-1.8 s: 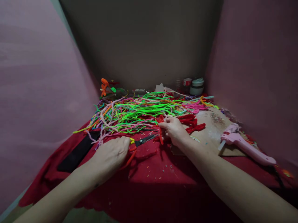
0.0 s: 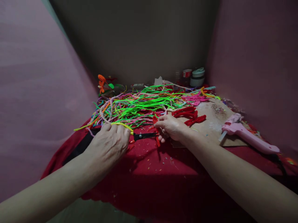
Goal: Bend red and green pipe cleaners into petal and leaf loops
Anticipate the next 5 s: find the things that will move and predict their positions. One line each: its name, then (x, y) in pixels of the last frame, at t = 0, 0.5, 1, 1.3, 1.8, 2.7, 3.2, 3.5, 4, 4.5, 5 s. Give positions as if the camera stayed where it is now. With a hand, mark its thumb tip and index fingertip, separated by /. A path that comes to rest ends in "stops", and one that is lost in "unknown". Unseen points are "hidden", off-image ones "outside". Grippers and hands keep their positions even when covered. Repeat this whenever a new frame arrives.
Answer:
red pipe cleaner petal loop: (156, 128) (157, 129) (157, 129) (156, 129) (157, 114) (151, 110) (152, 108) (151, 109) (150, 111) stops
scissors with yellow and red handles: (132, 138) (133, 139) (133, 143) (134, 144) (131, 134) (117, 133) stops
left hand: (122, 138)/(122, 140) (120, 141)/(123, 144) (121, 146)/(124, 151) (120, 148)/(124, 150) (125, 137)/(124, 138) (156, 112)/(155, 114) (151, 109)/(152, 110) (159, 118)/(158, 117) (155, 117)/(155, 115) (155, 120)/(159, 119) (155, 119)/(155, 125)
right hand: (153, 126)/(157, 125) (154, 128)/(157, 126) (154, 128)/(157, 126) (154, 129)/(157, 127) (155, 113)/(159, 115) (149, 118)/(155, 124) (155, 112)/(159, 116) (156, 113)/(158, 116) (155, 115)/(156, 120) (156, 116)/(160, 118) (157, 116)/(157, 120)

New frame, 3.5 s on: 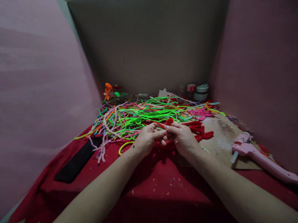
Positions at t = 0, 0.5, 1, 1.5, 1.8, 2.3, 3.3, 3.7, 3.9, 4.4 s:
red pipe cleaner petal loop: (165, 125) (163, 125) (165, 125) (164, 127) (165, 127) (165, 126) (168, 127) (171, 140) (171, 138) (169, 136)
left hand: (168, 132)/(167, 130) (165, 131)/(163, 128) (163, 134)/(167, 133) (164, 133)/(163, 138) (163, 134)/(161, 137) (162, 132)/(165, 139) (165, 133)/(162, 140) (167, 139)/(165, 142) (167, 141)/(165, 140) unknown
right hand: (165, 127)/(166, 129) (164, 129)/(164, 134) (165, 129)/(169, 131) (165, 130)/(166, 134) (165, 131)/(171, 134) (164, 128)/(167, 132) (182, 111)/(177, 114) (201, 102)/(190, 107) (197, 104)/(187, 110) (152, 151)/(153, 159)

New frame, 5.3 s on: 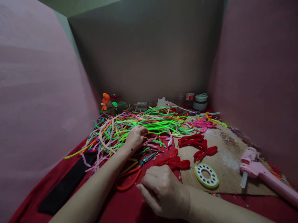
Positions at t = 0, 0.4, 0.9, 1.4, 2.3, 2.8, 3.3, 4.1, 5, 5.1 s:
long red pipe cleaner: hidden hidden hidden (147, 130) (145, 130) (152, 112) (137, 127) (137, 144) (164, 180) (168, 184)
left hand: (145, 134)/(149, 134) (145, 125)/(146, 124) (144, 131)/(147, 133) (142, 132)/(142, 134) (145, 137)/(147, 129) (145, 133)/(148, 130) (137, 123)/(141, 126) (119, 118)/(120, 118) (149, 134)/(150, 134) (150, 136)/(151, 135)
right hand: (141, 187)/(148, 195) (143, 184)/(149, 193) (143, 186)/(149, 196) (145, 181)/(151, 192) (146, 133)/(146, 136) (166, 113)/(166, 116) (149, 141)/(149, 146) (150, 159)/(149, 166) (147, 146)/(146, 147) (148, 146)/(147, 147)

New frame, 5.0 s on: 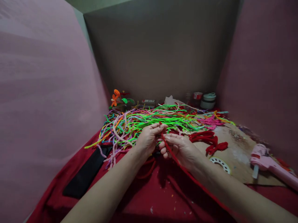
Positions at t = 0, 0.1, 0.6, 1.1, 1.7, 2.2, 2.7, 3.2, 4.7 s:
scissors with yellow and red handles: (150, 164) (150, 164) (150, 164) (150, 164) (153, 157) (145, 156) (152, 153) (151, 154) (153, 161)
long red pipe cleaner: (183, 167) (186, 171) (182, 174) (185, 175) (189, 176) (190, 176) (192, 179) (191, 180) (189, 180)
left hand: (166, 127)/(166, 127) (168, 128)/(167, 128) (165, 128)/(165, 127) (159, 122)/(159, 125) (144, 160)/(147, 163) (138, 163)/(145, 152) (139, 157)/(148, 148) (138, 158)/(147, 149) (142, 171)/(151, 158)
right hand: (165, 138)/(163, 138) (165, 138)/(164, 139) (167, 139)/(168, 141) (169, 140)/(171, 142) (174, 139)/(172, 139) (175, 138)/(174, 140) (174, 140)/(171, 142) (173, 141)/(171, 143) (172, 143)/(178, 146)

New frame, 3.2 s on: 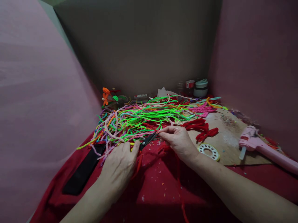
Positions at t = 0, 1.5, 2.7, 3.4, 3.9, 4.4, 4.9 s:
scissors with yellow and red handles: (140, 148) (143, 155) (142, 151) (133, 144) (141, 150) (142, 148) (133, 148)
left hand: (128, 153)/(137, 144) (134, 165)/(143, 152) (130, 162)/(141, 151) (125, 154)/(135, 140) (131, 157)/(138, 151) (132, 155)/(139, 147) (126, 154)/(132, 148)
right hand: (159, 134)/(158, 135) (159, 135)/(165, 138) (158, 137)/(165, 139) (159, 135)/(163, 136) (159, 135)/(161, 136) (158, 136)/(161, 137) (161, 130)/(164, 131)

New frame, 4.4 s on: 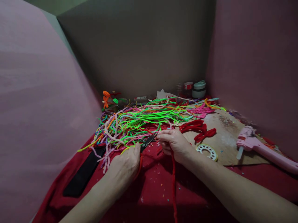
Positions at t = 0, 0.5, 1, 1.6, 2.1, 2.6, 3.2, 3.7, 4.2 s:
scissors with yellow and red handles: (141, 149) (132, 150) (118, 156) stops
long red pipe cleaner: (174, 170) (171, 167) (173, 166) (150, 138) (143, 121) (132, 122) (148, 124) (158, 129) (155, 124)
left hand: (131, 156)/(138, 148) (126, 155)/(132, 150) (153, 133)/(155, 134) (132, 113)/(132, 115) (148, 121)/(151, 125) (133, 114)/(134, 117) (138, 119)/(137, 119) (157, 128)/(157, 130) (158, 128)/(158, 129)
right hand: (156, 137)/(159, 138) (159, 131)/(162, 132) (155, 138)/(159, 138) (152, 141)/(148, 146) (156, 135)/(153, 138) (155, 137)/(153, 141) (159, 128)/(156, 126) (161, 125)/(160, 130) (158, 132)/(157, 139)

